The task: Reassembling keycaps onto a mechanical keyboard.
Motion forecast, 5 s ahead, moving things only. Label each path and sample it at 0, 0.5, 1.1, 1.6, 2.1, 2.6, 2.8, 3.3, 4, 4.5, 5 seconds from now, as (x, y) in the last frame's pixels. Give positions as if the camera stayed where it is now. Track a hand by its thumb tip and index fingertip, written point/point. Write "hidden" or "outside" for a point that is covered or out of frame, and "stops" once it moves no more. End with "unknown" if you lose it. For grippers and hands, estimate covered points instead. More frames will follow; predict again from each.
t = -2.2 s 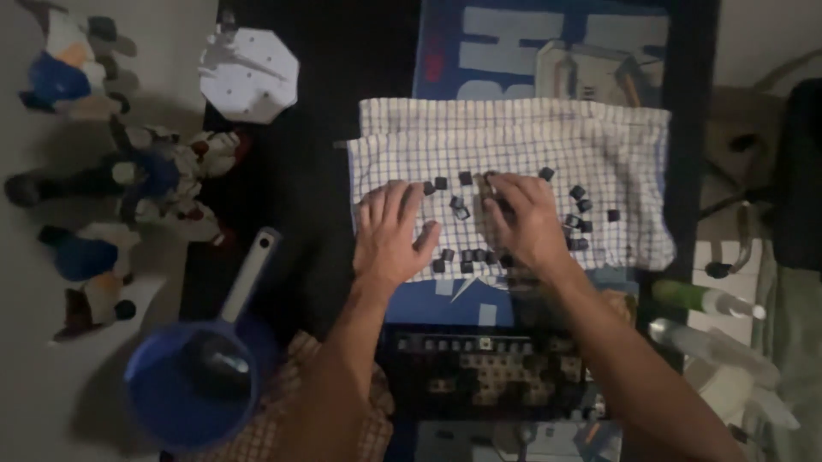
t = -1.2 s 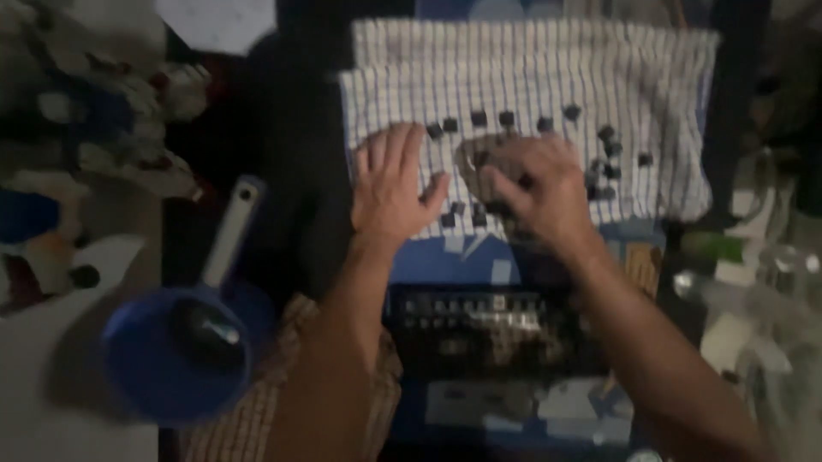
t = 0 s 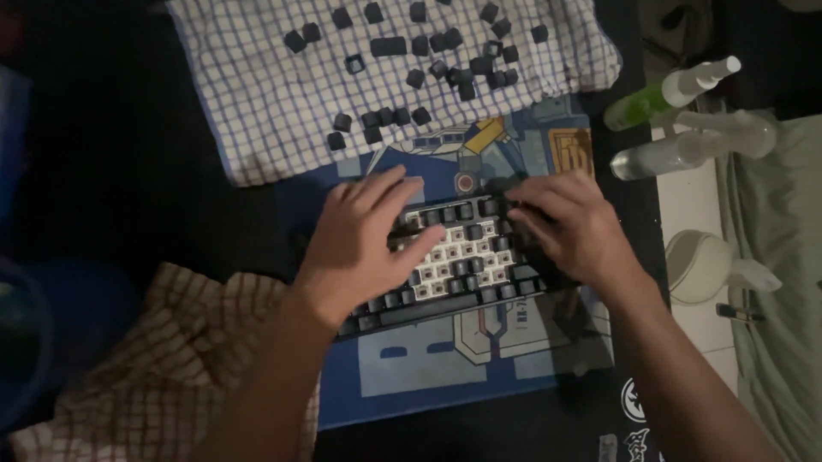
small black keycap: (311, 32) (311, 32) (311, 32) (311, 32) (311, 32) (311, 32) (299, 33) (366, 93) (408, 239) (403, 240) hidden
small black keycap: (374, 13) (374, 13) (374, 13) (374, 13) (357, 30) (340, 46) stops
left hand: (436, 234)/(414, 183) (410, 222)/(383, 173) (291, 99)/(250, 51) (295, 104)/(243, 44) (291, 109)/(236, 48) (290, 108)/(233, 44) (293, 109)/(233, 44) (296, 114)/(238, 55) (349, 207)/(326, 165) (395, 248)/(363, 208) (372, 197)/(342, 191)
right hand: (514, 216)/(514, 193) (511, 208)/(506, 189) (450, 128)/(444, 109) (367, 49)/(361, 22) (335, 44)/(319, 6) (339, 58)/(326, 25) (308, 50)/(285, 10) (361, 107)/(364, 76) (415, 256)/(403, 229) (404, 254)/(401, 227) (438, 214)/(435, 191)

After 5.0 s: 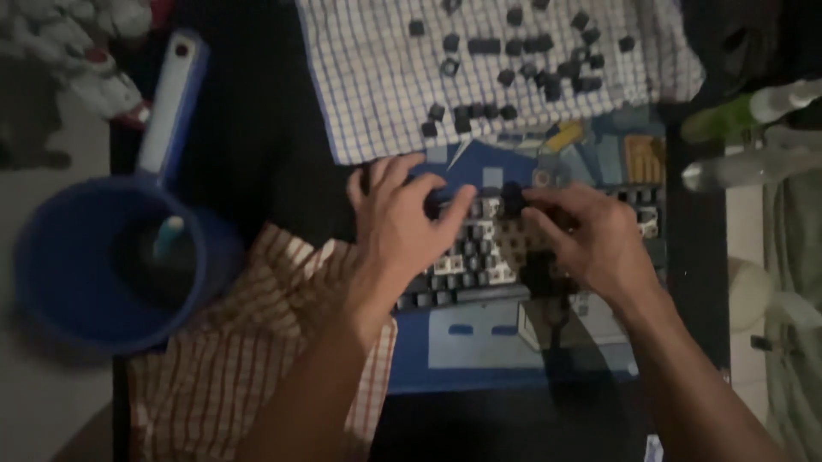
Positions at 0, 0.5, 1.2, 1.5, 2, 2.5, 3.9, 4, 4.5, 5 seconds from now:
small black keycap: (451, 4) (451, 4) (451, 4) (451, 4) (451, 4) (451, 4) (451, 60) (449, 60) (443, 55) (483, 118)
left hand: (466, 194)/(434, 187) (420, 114)/(399, 70) (424, 127)/(401, 68) (426, 128)/(400, 64) (420, 121)/(387, 61) (423, 122)/(384, 62) (420, 124)/(377, 63) (420, 124)/(375, 64) (418, 129)/(375, 67) (419, 124)/(383, 67)
right hand: (532, 217)/(530, 194) (548, 136)/(543, 113) (597, 61)/(611, 28) (572, 41)/(580, 12) (512, 42)/(513, 12) (519, 35)/(519, 10) (452, 72)/(454, 44) (451, 82)/(457, 46) (454, 78)/(453, 36) (492, 128)/(500, 97)

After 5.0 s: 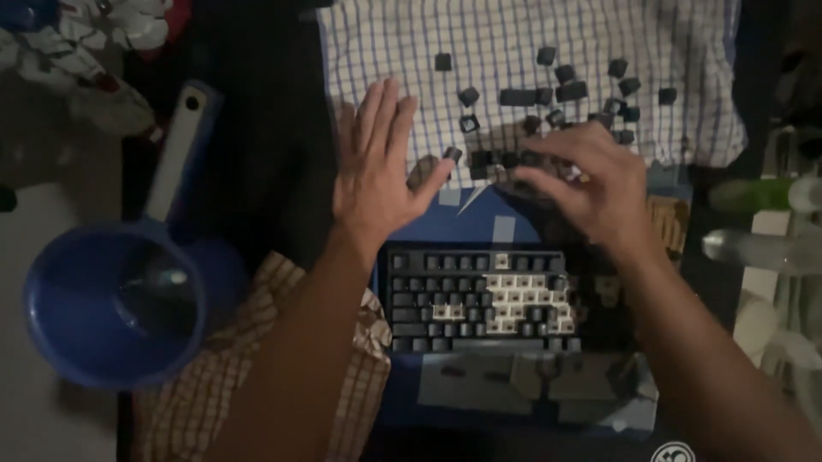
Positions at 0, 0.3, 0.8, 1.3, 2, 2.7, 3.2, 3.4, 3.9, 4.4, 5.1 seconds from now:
small black keycap: (512, 160) (523, 231) (598, 253) (610, 268) (509, 299) (525, 300) (544, 282) stops
left hand: (444, 160)/(411, 100) (448, 162)/(417, 108) (464, 220)/(452, 183) (469, 264)/(451, 221) (435, 333)/(412, 270) stops
right hand: (522, 175)/(534, 145) (525, 249)/(531, 219) (601, 273)/(613, 250) (614, 290)/(628, 263) (523, 333)/(520, 297) (541, 331)/(543, 293) (550, 307)/(554, 281) (549, 306)/(553, 284) (557, 303)/(557, 290) (554, 303)/(557, 282) (561, 303)/(560, 291)

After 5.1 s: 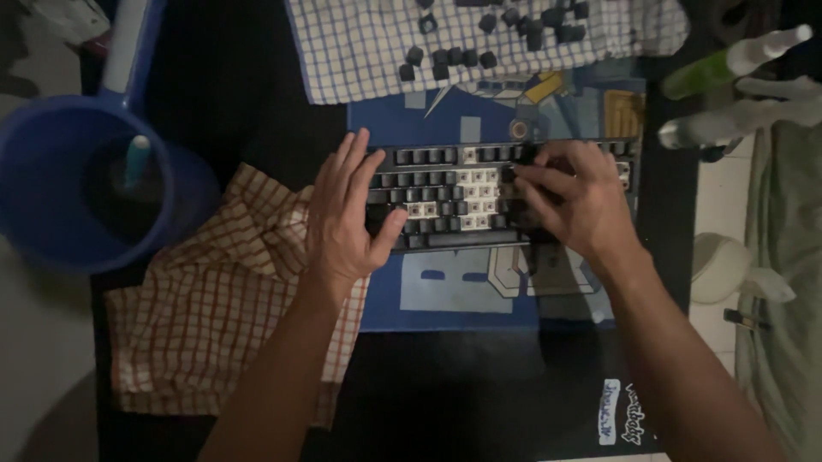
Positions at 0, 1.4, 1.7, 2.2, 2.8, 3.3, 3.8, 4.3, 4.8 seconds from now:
small black keycap: hidden hidden hidden (537, 4) (537, 4) (522, 7) (500, 13) (436, 40) (403, 68)
left hand: (404, 208)/(377, 153) (383, 301)/(354, 252) (336, 276)/(311, 273) (297, 96)/(280, 108) (312, 71)/(305, 53) (331, 91)/(326, 59) (329, 82)/(325, 61) (323, 77)/(319, 59) (320, 111)/(310, 70)
right hand: (526, 186)/(524, 173) outside (804, 216)/outside (629, 83)/(631, 39) (540, 38)/outside (523, 35)/(521, 11) (500, 34)/(507, 2) (454, 54)/(452, 29) (412, 76)/(406, 55)

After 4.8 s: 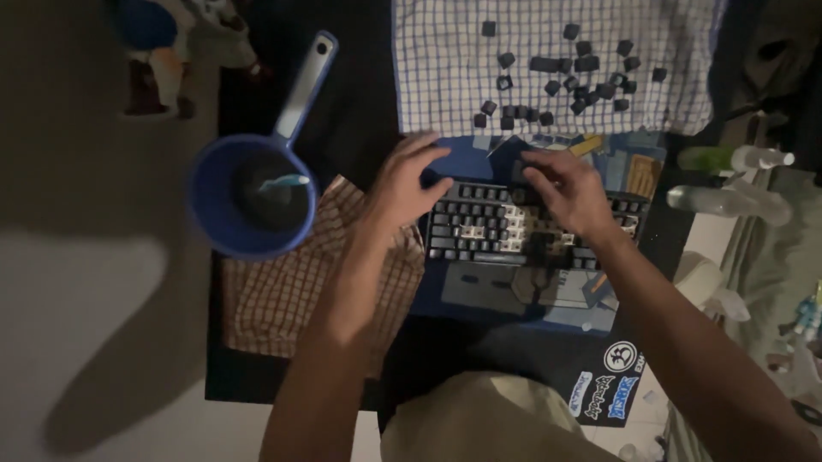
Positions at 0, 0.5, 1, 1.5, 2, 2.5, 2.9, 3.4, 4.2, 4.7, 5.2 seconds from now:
small black keycap: (521, 164) (515, 174) (543, 198) (640, 291) (609, 273) (531, 244) (586, 212) (614, 212) (600, 227) stops
left hand: (448, 181)/(447, 149) (431, 206)/(445, 179) (459, 205)/(459, 176) (647, 322)/(659, 290) (587, 287)/(607, 257) (432, 236)/(430, 216) (458, 232)/(454, 210) (506, 247)/(507, 217) (542, 255)/(542, 210) stops
right hand: (528, 174)/(525, 154) (520, 182)/(516, 166) (552, 211)/(549, 191) (635, 290)/(633, 260) (616, 284)/(619, 259) (539, 256)/(540, 237) (592, 225)/(593, 201) (617, 226)/(626, 207) (605, 236)/(612, 227) (607, 242)/(606, 228) (603, 246)/(604, 231)

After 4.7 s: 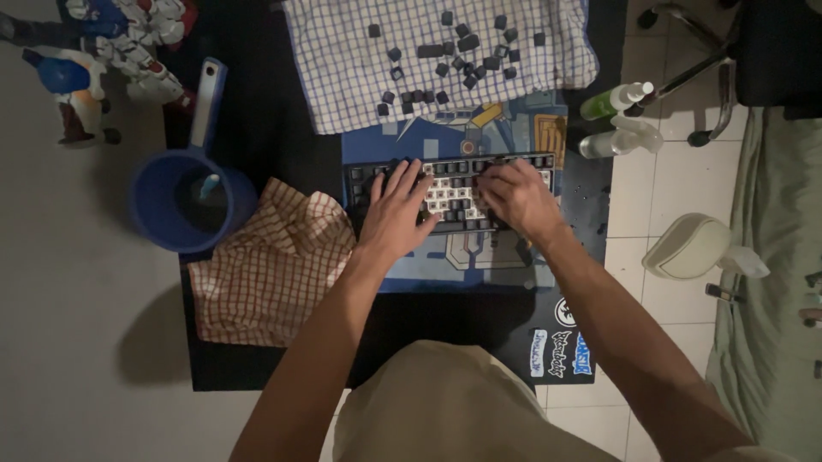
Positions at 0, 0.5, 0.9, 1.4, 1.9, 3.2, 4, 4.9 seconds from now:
small black keycap: (510, 73) (510, 73) (510, 73) (510, 73) (507, 68) (565, 216) (577, 202) (506, 180)
left hand: (436, 215)/(428, 176) (436, 214)/(428, 175) (435, 212)/(427, 172) (418, 176)/(404, 140) (399, 121)/(383, 84) (567, 266)/(579, 224) (460, 231)/(447, 221) (493, 207)/(504, 181)
right hand: (486, 194)/(481, 182) (486, 199)/(482, 184) (501, 190)/(496, 175) (513, 136)/(515, 111) (512, 64)/(519, 50) (594, 272)/(620, 238) (589, 230)/(597, 208) (522, 187)/(520, 178)

